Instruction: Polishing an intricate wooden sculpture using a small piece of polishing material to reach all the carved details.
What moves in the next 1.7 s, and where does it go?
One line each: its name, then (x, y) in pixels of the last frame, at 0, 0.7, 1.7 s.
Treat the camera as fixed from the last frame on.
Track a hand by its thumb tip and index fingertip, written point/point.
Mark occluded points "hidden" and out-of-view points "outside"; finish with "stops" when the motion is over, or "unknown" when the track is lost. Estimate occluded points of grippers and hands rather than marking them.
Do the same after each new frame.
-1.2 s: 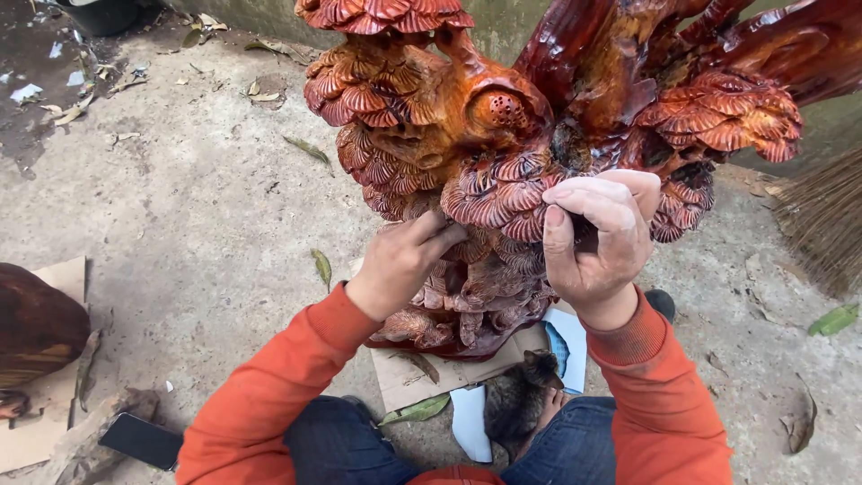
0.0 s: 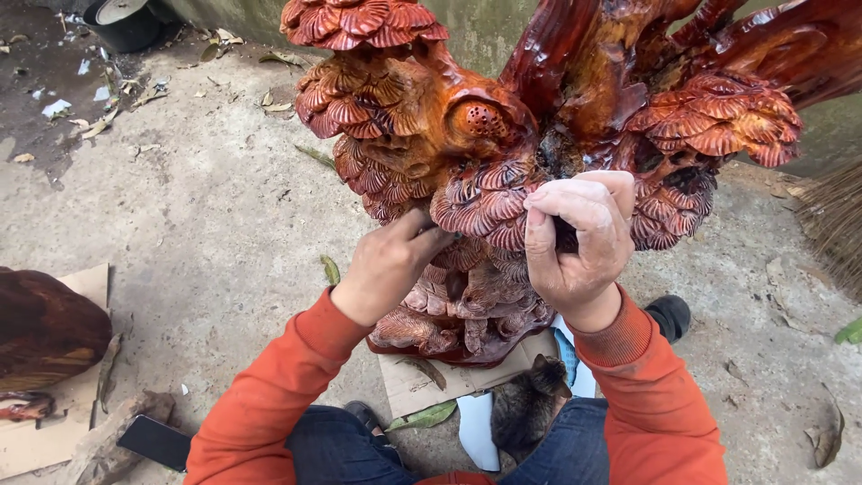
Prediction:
small piece of sandpaper: (427, 216) hidden (421, 247)
left hand: (445, 238)/(439, 238) (454, 242)/(456, 245) (427, 240)/(440, 232)

